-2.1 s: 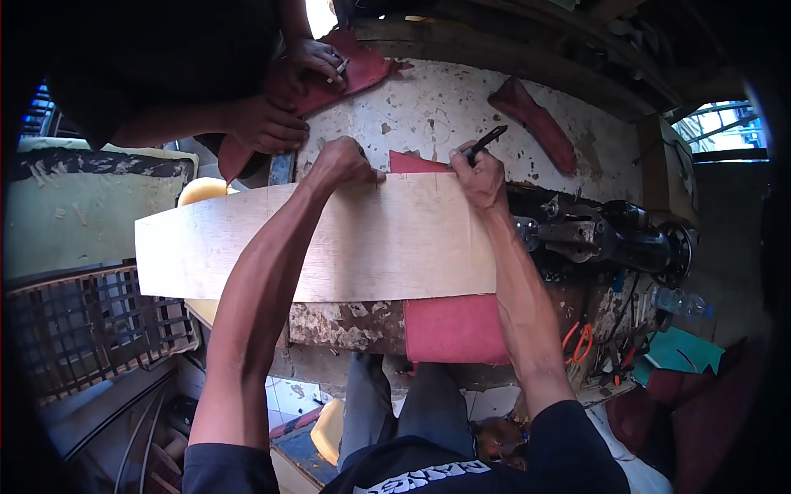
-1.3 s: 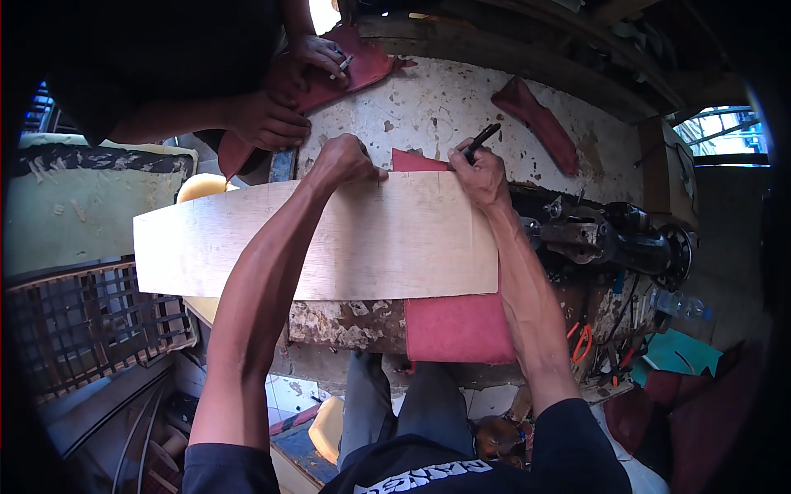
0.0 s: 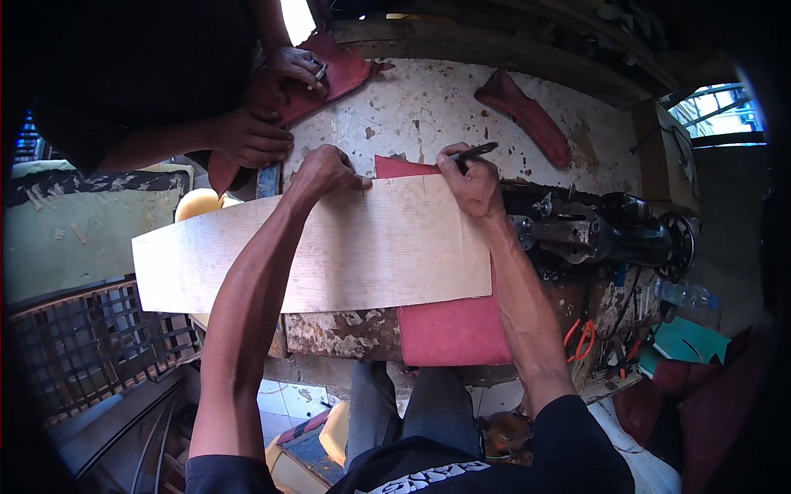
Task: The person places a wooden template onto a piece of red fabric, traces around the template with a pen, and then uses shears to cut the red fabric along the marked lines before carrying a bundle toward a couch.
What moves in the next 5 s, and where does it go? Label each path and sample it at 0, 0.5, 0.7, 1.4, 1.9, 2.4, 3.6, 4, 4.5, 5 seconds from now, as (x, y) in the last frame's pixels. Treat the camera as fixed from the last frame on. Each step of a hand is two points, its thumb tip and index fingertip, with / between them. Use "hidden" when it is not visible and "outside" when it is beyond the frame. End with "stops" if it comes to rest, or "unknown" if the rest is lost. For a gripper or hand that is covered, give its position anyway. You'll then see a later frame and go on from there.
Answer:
long wooden template: (324, 249) (323, 249) (322, 250) (321, 250) (302, 327) (268, 393) (334, 385) (360, 379) stops
large red fabric panel: (449, 326) (449, 326) (449, 326) (449, 326) (450, 218) (436, 222) (440, 210) stops
black pen: (472, 152) (522, 172) (519, 174) (520, 186) (472, 263) (464, 220) (464, 215) (478, 218) (524, 287) (546, 324)
left hand: (364, 183)/(344, 178) (369, 184)/(345, 179) (368, 186)/(346, 180) (371, 184)/(346, 177) (262, 257)/(258, 268) (302, 325)/(291, 329) (384, 324)/(375, 316) (400, 319)/(389, 310) (398, 319)/(388, 310) (392, 311)/(382, 304)
right hand: (445, 153)/(445, 156) (496, 162)/(495, 168) (493, 164)/(493, 169) (496, 176)/(495, 176) (480, 244)/(482, 225) (473, 207)/(473, 183) (480, 197)/(476, 174) (475, 202)/(480, 176) (508, 276)/(508, 252) (538, 309)/(533, 291)

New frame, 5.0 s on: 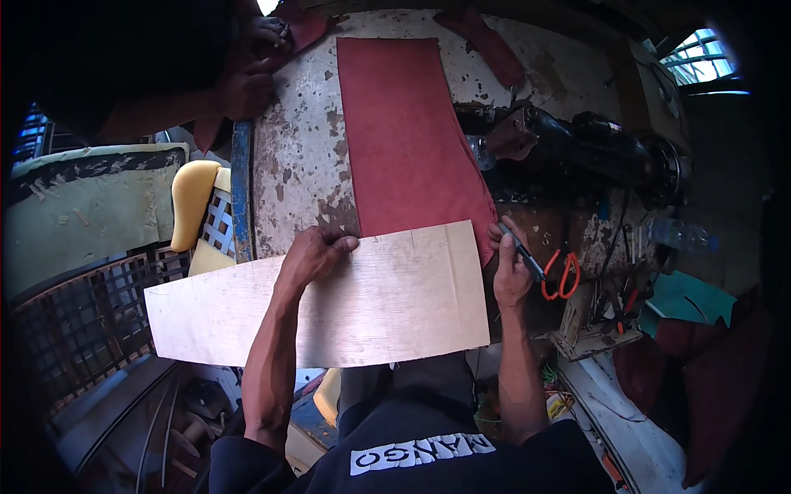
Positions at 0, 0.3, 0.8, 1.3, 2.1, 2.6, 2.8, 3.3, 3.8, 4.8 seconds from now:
long wooden template: (324, 306) (322, 297) (313, 295) (310, 296) (312, 295) (194, 345) (195, 272) (346, 276) (556, 230) (546, 203)
large red fabric panel: (404, 148) (404, 148) (404, 148) (404, 148) (404, 148) (404, 148) (404, 148) (404, 148) (410, 147) (367, 138)
black pen: (520, 251) (526, 250) (523, 248) (504, 230) (450, 196) (459, 373) (487, 402) (439, 408) (547, 466) (526, 448)
left hand: (354, 235)/(348, 232) (367, 224)/(361, 221) (354, 228)/(344, 220) (352, 229)/(344, 222) (353, 225)/(346, 222) (409, 363)/(406, 356) (451, 385)/(448, 374) (359, 185)/(347, 141) (424, 252)/(412, 213) (339, 146)/(345, 112)
right hand: (508, 233)/(503, 216) (514, 233)/(507, 217) (509, 231)/(504, 216) (476, 222)/(471, 216) (426, 205)/(427, 205) (436, 365)/(436, 355) (457, 382)/(459, 380) (424, 390)/(426, 390) (548, 435)/(540, 435) (518, 421)/(515, 414)

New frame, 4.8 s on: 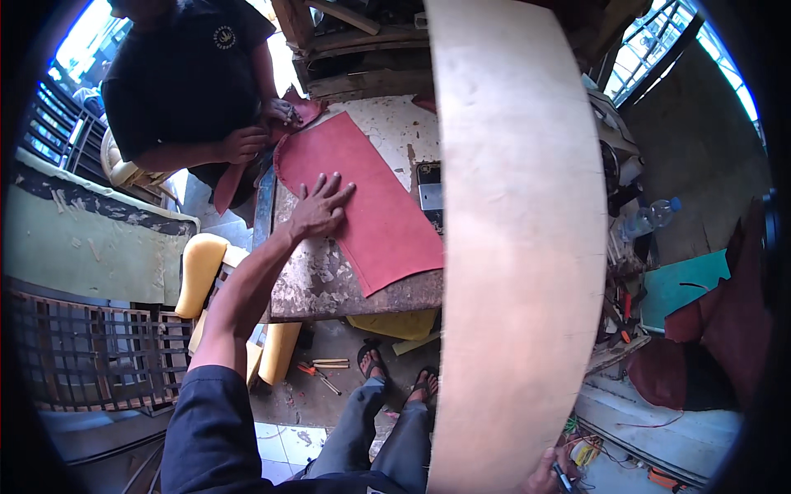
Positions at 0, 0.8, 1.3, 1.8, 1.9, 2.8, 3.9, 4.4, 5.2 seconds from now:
long wooden template: (522, 241) (337, 282) (343, 287) (343, 290) (344, 290) (347, 293) (336, 295) stops
large red fabric panel: (365, 204) (388, 212) stops
black pen: (560, 475) (478, 424) (476, 423) (476, 425) (474, 426) (471, 429) (464, 428) stops
left hand: (343, 206)/(347, 180) (243, 167)/(261, 164) (277, 177)/(267, 176) (319, 171)/(309, 144) (327, 168)/(317, 145) (330, 168)/(320, 148) unknown
right hand: (543, 451)/(538, 447) (457, 408)/(460, 415) (455, 404)/(457, 411) (454, 407)/(456, 415) (452, 407)/(455, 415) (449, 412)/(454, 419) (443, 410)/(445, 417) stops

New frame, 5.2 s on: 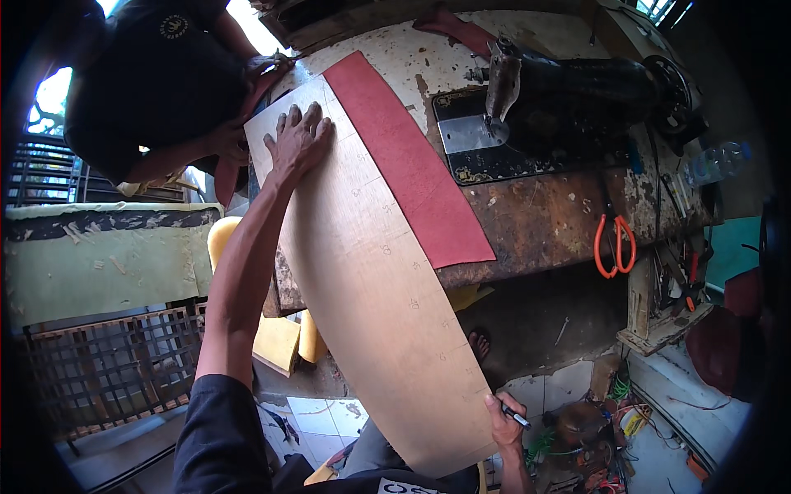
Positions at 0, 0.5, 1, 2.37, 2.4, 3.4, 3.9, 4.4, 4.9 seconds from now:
long wooden template: (362, 268) (365, 274) (362, 277) (376, 260) (374, 260) (367, 246) (363, 244) (355, 244) (354, 244)
black pen: (513, 414) (523, 425) (513, 422) (400, 107) (390, 103) (341, 70) (366, 112) (483, 361) (492, 366)
right hand: (489, 394)/(491, 403) (497, 407)/(500, 416) (491, 401)/(495, 410) (372, 108)/(379, 109) (356, 96)/(363, 99) (322, 72)/(329, 64) (341, 107)/(345, 93) (465, 351)/(484, 347) (464, 352)/(487, 355)

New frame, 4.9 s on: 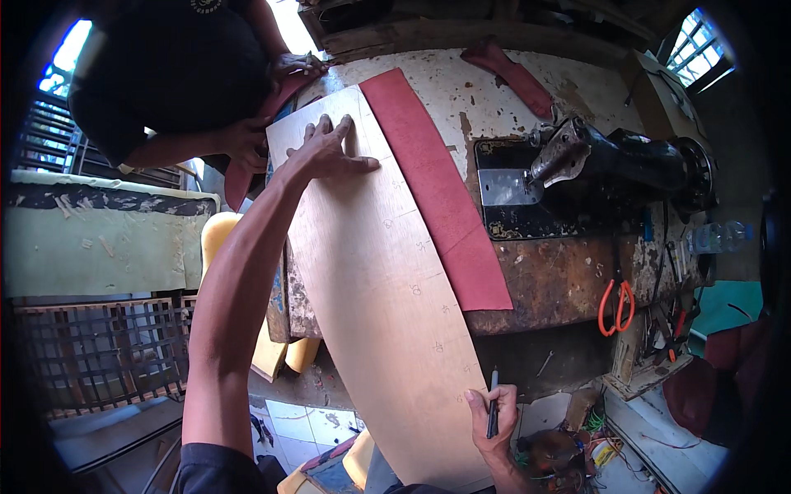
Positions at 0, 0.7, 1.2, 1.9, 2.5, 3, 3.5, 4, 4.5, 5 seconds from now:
long wooden template: (374, 279) (370, 272) (368, 281) (367, 284) (359, 283) (353, 281) (364, 286) stops
black pen: (493, 404) (489, 392) (484, 397) (464, 400) (486, 288) stops
right hand: (468, 390)/(488, 393) (465, 380)/(484, 384) (461, 382)/(479, 387) (445, 386)/(463, 389) (470, 290)/(483, 268) (475, 287)/(484, 267) (473, 290)/(480, 274) (472, 292)/(481, 276) (466, 292)/(481, 271) (451, 307)/(481, 269)

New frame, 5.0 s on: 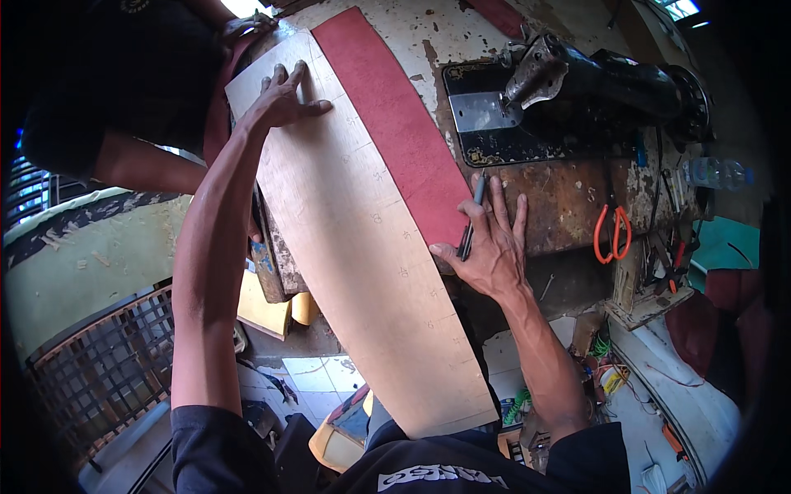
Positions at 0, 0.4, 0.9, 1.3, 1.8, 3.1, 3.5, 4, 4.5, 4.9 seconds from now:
long wooden template: (350, 232) (348, 230) (348, 225) (346, 227) (345, 225) (348, 209) (351, 213) (353, 208) (351, 211) (351, 227)
black pen: (472, 217) (470, 218) (469, 215) (470, 217) (468, 216) (342, 19) (374, 99) (361, 72) (412, 187) (466, 345)
left hand: (332, 106)/(301, 60) (333, 113)/(300, 65) (264, 99)/(216, 112) (254, 94)/(234, 112) (256, 95)/(232, 107) (350, 118)/(325, 62) (347, 119)/(324, 64) (352, 116)/(329, 60) (348, 119)/(325, 62) (288, 117)/(256, 101)
right hand: (438, 243)/(464, 200) (428, 255)/(462, 206) (428, 253)/(462, 204) (428, 254)/(462, 205) (427, 254)/(461, 205) (318, 19)/(323, 19) (356, 98)/(363, 95) (351, 83)/(376, 88) (396, 173)/(397, 170) (451, 333)/(460, 325)

